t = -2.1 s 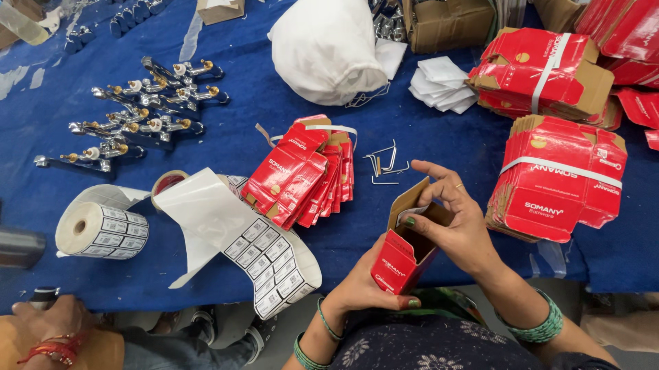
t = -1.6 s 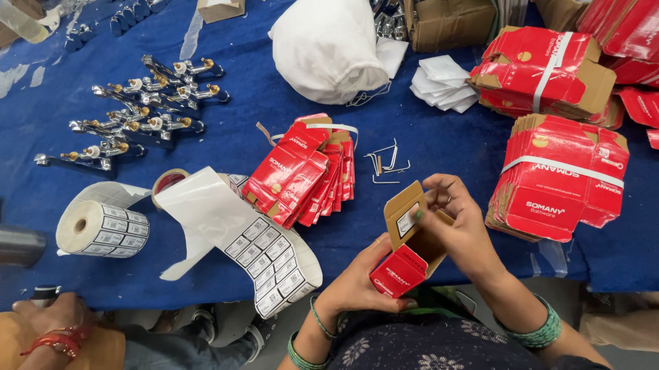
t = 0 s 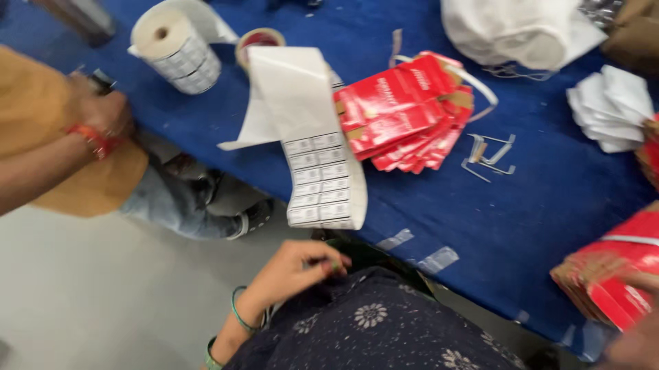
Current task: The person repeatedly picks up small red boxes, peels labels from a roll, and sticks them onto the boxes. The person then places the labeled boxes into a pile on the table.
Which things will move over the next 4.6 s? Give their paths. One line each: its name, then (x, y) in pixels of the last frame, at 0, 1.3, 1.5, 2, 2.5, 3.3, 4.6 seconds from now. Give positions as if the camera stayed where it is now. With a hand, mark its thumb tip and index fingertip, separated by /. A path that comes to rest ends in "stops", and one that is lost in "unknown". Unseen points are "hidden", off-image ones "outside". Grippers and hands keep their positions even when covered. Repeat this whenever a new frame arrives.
label roll with long unrolled strip: (312, 139) (315, 150) (318, 153) (315, 139) (328, 146) (328, 147) (320, 131)
white QR label: hidden (346, 171) (342, 170) (318, 188) (331, 139) (394, 102) (363, 157)
left hand: (326, 264)/(335, 262) (310, 174)/(327, 156) (306, 175)/(327, 159) (301, 143)/(317, 119) (318, 152)/(335, 136) (308, 158)/(300, 85) (293, 122)/(312, 96)

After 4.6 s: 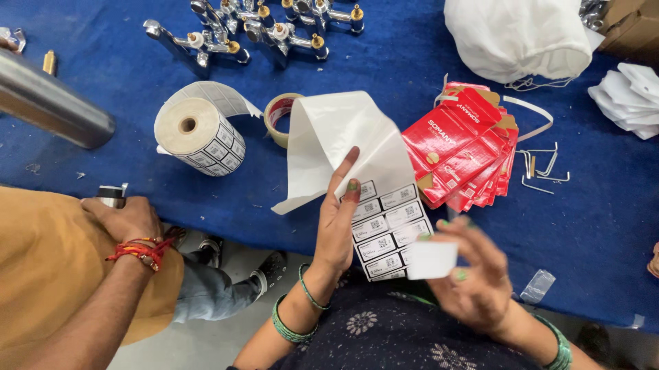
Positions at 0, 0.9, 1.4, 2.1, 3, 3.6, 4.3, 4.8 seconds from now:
label roll with long unrolled strip: (373, 183) (403, 177) (365, 182) (403, 184) stops
small stack of flat red boxes: (451, 139) (451, 139) (451, 139) (449, 150) (478, 159) (560, 230) (569, 203) (583, 212)
small red box: hidden hidden hidden hidden hidden (539, 228) (539, 181) (556, 201)
white QR label: hidden hidden hidden (564, 215) (584, 250) (650, 273) hidden hidden
white QR label: hidden hidden hidden (604, 205) (623, 243) outside hidden hidden
white QR label: (431, 259) (401, 196) (427, 239) outside outside outside hidden hidden
white QR label: (454, 206) (441, 154) (474, 173) outside outside outside hidden hidden
left hand: (361, 185)/(363, 152) (389, 202)/(394, 164) (322, 162)/(326, 131) (458, 202)/(448, 129) (440, 198)/(452, 119) (490, 205)/(490, 180) (527, 214)/(528, 185) unknown
right hand: (423, 259)/(450, 260) (417, 218)/(417, 211) (432, 250)/(455, 239) (567, 243)/outside (590, 276)/outside outside (543, 173)/(585, 145) unknown

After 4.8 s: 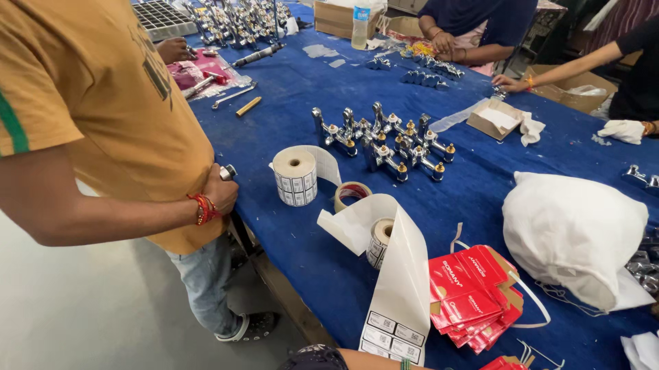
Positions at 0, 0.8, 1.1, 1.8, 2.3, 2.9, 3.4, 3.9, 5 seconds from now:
small stack of flat red boxes: (505, 365) (505, 365) (505, 365) (505, 365) (505, 365) (505, 365) (505, 365) (505, 365) outside

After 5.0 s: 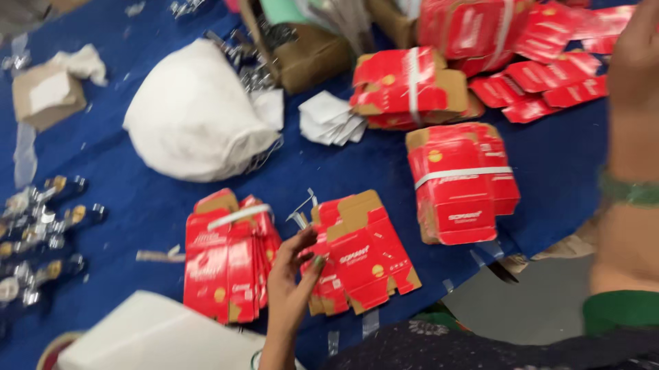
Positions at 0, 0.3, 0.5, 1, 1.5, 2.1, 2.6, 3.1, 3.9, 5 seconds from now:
small stack of flat red boxes: (355, 255) (346, 253) (343, 252) (339, 257) (332, 261) stops
small red box: (369, 250) (369, 250) (367, 249) (367, 245) (346, 269) (325, 276) (331, 292) (330, 265) stops
white QR label: hidden hidden hidden hidden (351, 177) (333, 183) (304, 176) (327, 186) (320, 242) (319, 247)
white QR label: hidden hidden hidden hidden (382, 196) (378, 191) (332, 168) (385, 132) (339, 144) (357, 137)
white QR label: hidden hidden (406, 158) (401, 167) (370, 162) (362, 154) (323, 153) (352, 114) (308, 159) (330, 147)
left hand: (322, 258)/(310, 228) (333, 267)/(318, 246) (344, 273)/(325, 248) (353, 270)/(327, 234) (327, 299)/(346, 247) (316, 322)/(346, 244) (320, 351)/(357, 259) (338, 318)/(338, 254) (345, 311)/(331, 236) (345, 320)/(343, 254)

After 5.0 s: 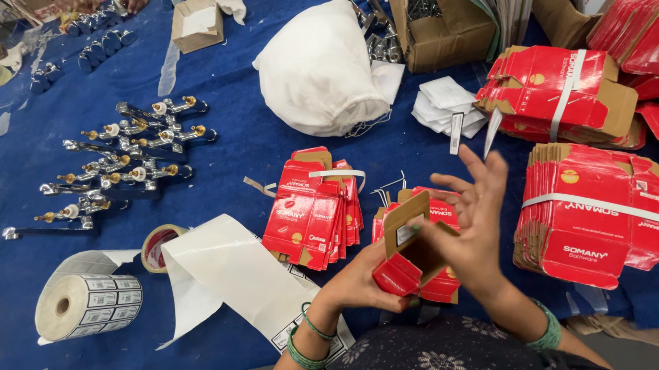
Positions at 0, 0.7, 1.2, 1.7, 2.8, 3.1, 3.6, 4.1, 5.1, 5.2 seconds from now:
small stack of flat red boxes: (427, 252) (427, 252) (421, 243) (422, 243) (401, 226) stops
small red box: (412, 252) (569, 178) hidden hidden hidden hidden hidden hidden hidden hidden
small red box: hidden (431, 245) (431, 245) (437, 243) (439, 257) (424, 260) (409, 247) (400, 254) (410, 270) (412, 273)
white QR label: (492, 132) hidden hidden hidden (538, 158) (499, 163) (484, 243) (418, 234) (402, 251) (398, 255)
white QR label: (456, 134) outside outside (483, 180) (493, 138) (478, 133) (482, 182) (467, 146) (440, 146) (454, 138)
left hand: (408, 308)/(422, 246) (381, 268)/(380, 214) (396, 255)/(386, 227) (405, 267)/(390, 232) (397, 282)/(428, 243) (370, 267)/(440, 268) (398, 287)/(427, 240) (398, 301)/(405, 222) (398, 323)/(422, 252) (398, 327)/(419, 255)
right hand: (418, 219)/(492, 152) outside outside (453, 243)/(480, 196) (474, 233)/(548, 174) (452, 225)/(509, 177) (438, 251)/(487, 241) (436, 253)/(478, 162) (404, 260)/(453, 162) (404, 257)/(458, 161)

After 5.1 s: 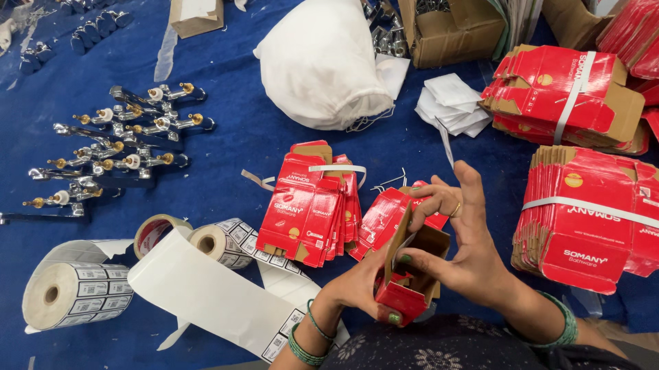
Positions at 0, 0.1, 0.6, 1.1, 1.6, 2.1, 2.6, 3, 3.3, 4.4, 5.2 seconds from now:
small stack of flat red boxes: (396, 224) (396, 224) (396, 224) (409, 241) (408, 240) (409, 232) (442, 288) stops
small red box: (410, 269) (412, 272) (417, 281) hidden hidden hidden hidden hidden hidden hidden hidden
small red box: (391, 219) (391, 219) (391, 219) (416, 233) (416, 228) (412, 221) (408, 203) (419, 224) (423, 256) (401, 249) (419, 268)
white QR label: (446, 144) (461, 137) (488, 138) (495, 156) (501, 170) (461, 176) (444, 178) (536, 125) (523, 125) (450, 210) (420, 230)
left hand: (394, 322)/(421, 251) (394, 325)/(417, 254) (388, 324)/(423, 263) (390, 258)/(386, 231) (399, 265)/(380, 226) (424, 270)/(386, 216) (394, 241)/(394, 216) (367, 227)/(377, 199) (360, 279)/(433, 274) (377, 295)/(413, 230) (386, 308)/(416, 237)
right hand: (404, 259)/(459, 161) (404, 256)/(464, 161) (440, 250)/(515, 162) unknown

